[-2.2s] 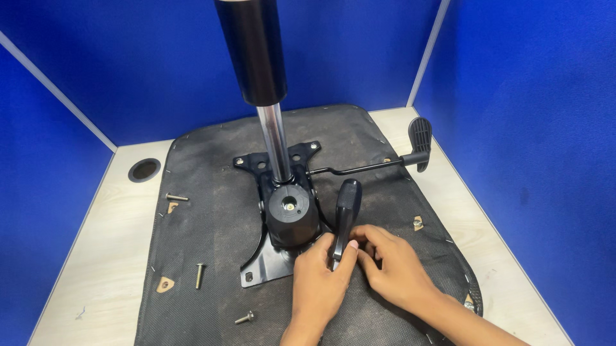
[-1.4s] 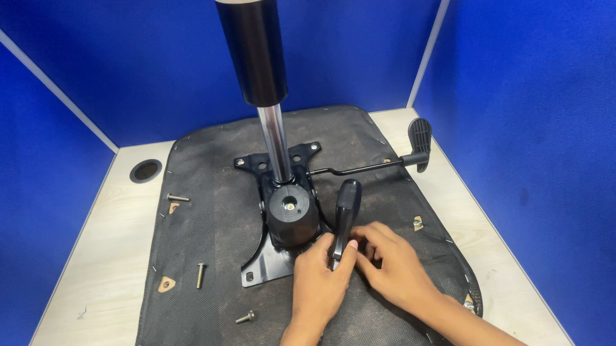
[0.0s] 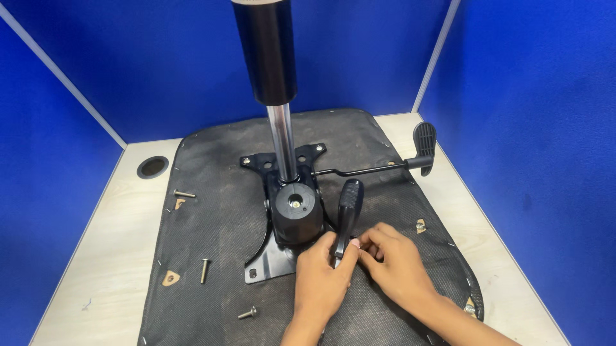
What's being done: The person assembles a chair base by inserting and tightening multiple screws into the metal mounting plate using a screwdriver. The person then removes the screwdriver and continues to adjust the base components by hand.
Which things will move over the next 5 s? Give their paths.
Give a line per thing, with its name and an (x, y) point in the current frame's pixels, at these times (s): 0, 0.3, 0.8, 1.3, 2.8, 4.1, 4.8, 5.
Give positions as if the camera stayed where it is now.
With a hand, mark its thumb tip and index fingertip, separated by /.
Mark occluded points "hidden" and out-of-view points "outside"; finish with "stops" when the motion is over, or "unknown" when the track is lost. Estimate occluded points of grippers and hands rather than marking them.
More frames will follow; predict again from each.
right hand: (357, 252)/(360, 246) (358, 250)/(356, 245) (359, 248)/(354, 242) (355, 253)/(361, 244) (361, 252)/(355, 236) (361, 251)/(357, 239) (359, 248)/(355, 239) (359, 248)/(357, 231)

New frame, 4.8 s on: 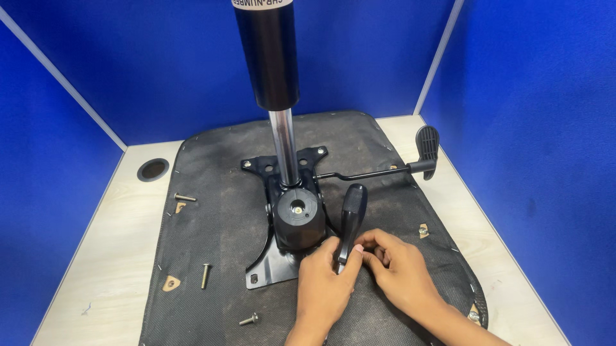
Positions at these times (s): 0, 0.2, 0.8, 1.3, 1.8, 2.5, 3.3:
black-handled screwdriver: (348, 233) (349, 232) (350, 232) (350, 232) (350, 231) (352, 231) (444, 278)
silver screw: hidden hidden hidden hidden (380, 233) (395, 229) (395, 229)
left hand: (360, 245)/(351, 262) (360, 245)/(352, 262) (360, 247)/(351, 263) (362, 246)/(353, 262) (362, 246)/(354, 263) (364, 246)/(359, 255) (456, 315)/(429, 307)
right hand: (362, 253)/(359, 243) (363, 253)/(360, 236) (363, 254)/(359, 245) (363, 252)/(361, 239) (377, 238)/(377, 226) (421, 258)/(415, 244) (457, 267)/(444, 273)

